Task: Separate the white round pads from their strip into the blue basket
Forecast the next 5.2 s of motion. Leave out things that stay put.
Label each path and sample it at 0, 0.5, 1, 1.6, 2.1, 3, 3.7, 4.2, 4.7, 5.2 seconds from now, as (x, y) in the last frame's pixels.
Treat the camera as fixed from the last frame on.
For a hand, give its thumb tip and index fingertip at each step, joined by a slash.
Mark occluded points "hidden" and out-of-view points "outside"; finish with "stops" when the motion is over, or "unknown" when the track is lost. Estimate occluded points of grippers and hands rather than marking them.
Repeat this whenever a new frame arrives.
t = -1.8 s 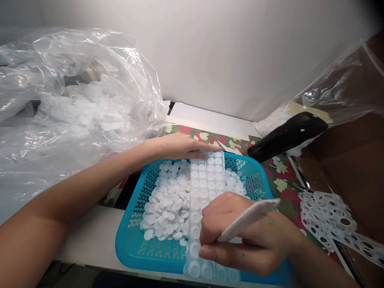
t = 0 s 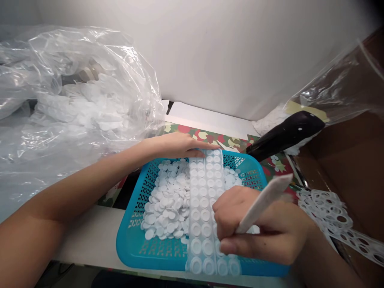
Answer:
white-handled craft knife: (259, 206) (241, 209) (258, 202) (247, 198) (249, 231) (246, 223) (241, 222) (237, 223) (245, 258) (258, 231)
translucent strip of white round pads: (207, 204) (207, 203) (207, 202) (206, 201) (203, 201) (203, 200) (201, 199) (204, 201) (203, 198) (203, 197)
left hand: (201, 155)/(218, 147) (201, 155)/(216, 147) (201, 155)/(217, 147) (203, 152)/(218, 147) (203, 152)/(219, 145) (208, 151)/(206, 151) (212, 143)/(217, 134) outside/(230, 286) (178, 279)/(195, 273) (180, 272)/(192, 267)
right hand: (224, 256)/(239, 257) (223, 254)/(233, 254) (228, 249)/(239, 250) (218, 247)/(220, 247) (214, 279)/(208, 267) (207, 265)/(204, 253) (204, 265)/(203, 252) (205, 263)/(203, 254) (201, 275)/(205, 267) (212, 259)/(215, 253)

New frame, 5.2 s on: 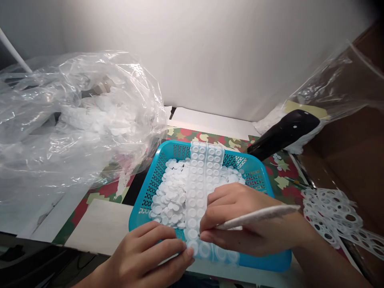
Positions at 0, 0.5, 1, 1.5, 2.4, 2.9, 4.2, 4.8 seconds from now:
white-handled craft knife: (249, 218) (235, 218) (272, 222) (245, 226) (265, 216) (244, 235) (338, 212) (282, 271)
left hand: (181, 259)/(192, 254) (183, 262)/(201, 254) (183, 259)/(203, 252) (183, 256)/(203, 251) (186, 255)/(204, 251) (185, 254)/(205, 250) (196, 257)/(202, 242) (195, 252)/(195, 240)
right hand: (207, 241)/(211, 239) (205, 244)/(216, 244) (224, 246)/(232, 245) (222, 254)/(229, 249) (239, 249)/(242, 247) (231, 252)/(239, 252) (262, 223)/(257, 226) (231, 265)/(219, 256)

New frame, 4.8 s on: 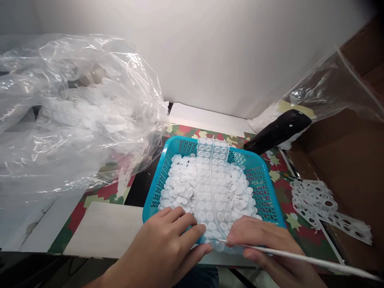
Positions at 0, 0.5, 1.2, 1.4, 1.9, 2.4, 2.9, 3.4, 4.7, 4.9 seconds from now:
white-handled craft knife: (291, 256) (283, 255) (272, 272) (254, 280) (282, 260) (304, 244) (299, 236) (316, 233) (271, 278) (317, 275)
left hand: (208, 246)/(206, 235) (209, 244)/(204, 234) (209, 246)/(204, 234) (209, 245)/(204, 235) (207, 244)/(199, 236) (197, 241)/(213, 240) (211, 243)/(219, 229) (208, 229)/(227, 223) (202, 230)/(221, 211) (201, 231)/(220, 210)
right hand: (244, 255)/(233, 248) (241, 253)/(229, 247) (240, 265)/(225, 253) (228, 264)/(215, 252) (234, 242)/(220, 237) (248, 237)/(237, 232) (252, 225)/(240, 219) (280, 219)/(261, 214) (230, 246)/(218, 236) (253, 250)/(238, 239)

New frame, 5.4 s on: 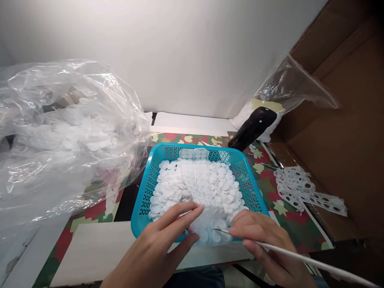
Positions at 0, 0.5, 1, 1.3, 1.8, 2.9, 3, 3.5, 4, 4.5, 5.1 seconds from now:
white-handled craft knife: (288, 254) (302, 245) (305, 249) (304, 249) (275, 256) (269, 259) (265, 260) (292, 253) (257, 263) (262, 263) (247, 269)
left hand: (190, 232)/(204, 208) (190, 237)/(206, 214) (191, 237)/(205, 213) (191, 237)/(205, 213) (189, 240)/(206, 216) (189, 235)/(203, 210) (190, 235)/(203, 209) (189, 235)/(203, 208) (189, 237)/(203, 210) stops
right hand: (245, 245)/(231, 237) (256, 239)/(240, 234) (258, 241)/(243, 235) (258, 240)/(244, 234) (234, 237)/(223, 232) (230, 251)/(213, 238) (226, 252)/(209, 238) (251, 246)/(232, 234) (221, 248)/(210, 237) (236, 256)/(218, 241) (216, 250)/(206, 237)

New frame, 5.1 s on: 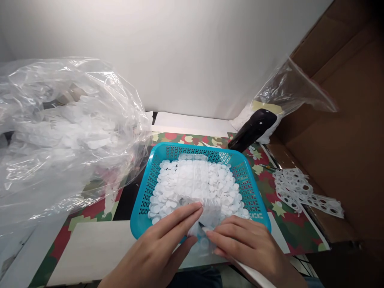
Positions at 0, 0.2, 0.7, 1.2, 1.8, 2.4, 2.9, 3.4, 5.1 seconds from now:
white-handled craft knife: (246, 269) (245, 266) (282, 256) (272, 256) (305, 248) (275, 242) (274, 240) (257, 246) (258, 245)
translucent strip of white round pads: (198, 195) (198, 196) (197, 195) (198, 195) (197, 196) (198, 193) (198, 193) (197, 193) (184, 200)
left hand: (189, 238)/(203, 211) (189, 237)/(204, 211) (189, 237)/(203, 210) (190, 237)/(203, 211) (190, 237)/(204, 210) (189, 238)/(206, 213) (188, 238)/(205, 212) (187, 239)/(204, 213) (152, 253)/(171, 244)
right hand: (215, 250)/(205, 237) (220, 249)/(209, 235) (244, 247)/(231, 236) (227, 239)/(215, 233) (257, 235)/(245, 227) (237, 237)/(224, 230) (233, 236)/(221, 230) (221, 235)/(211, 232) (215, 241)/(203, 233)

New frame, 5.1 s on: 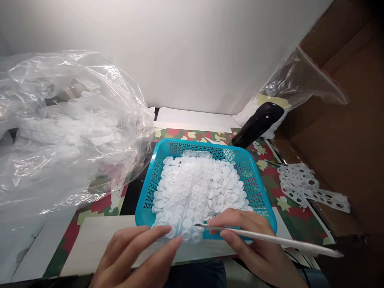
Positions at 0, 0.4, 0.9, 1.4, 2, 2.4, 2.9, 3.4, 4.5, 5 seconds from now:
white-handled craft knife: (267, 238) (271, 236) (275, 244) (278, 249) (248, 216) (232, 267) (273, 251) (246, 263) (269, 230) (271, 230)
left hand: (160, 246)/(178, 238) (185, 239)/(200, 224) (187, 229)/(197, 217) (197, 239)/(198, 222) (197, 240)/(198, 220) (197, 239)/(196, 219) (197, 238)/(197, 215) (197, 236)/(199, 219) (179, 244)/(191, 237) (168, 244)/(190, 234)
right hand: (222, 234)/(210, 227) (224, 231)/(213, 223) (228, 238)/(216, 234) (225, 245)/(212, 240) (213, 229)/(206, 233) (201, 249)/(204, 248) (220, 242)/(208, 237) (210, 246)/(207, 241) (222, 220)/(206, 211) (227, 216)/(212, 209)

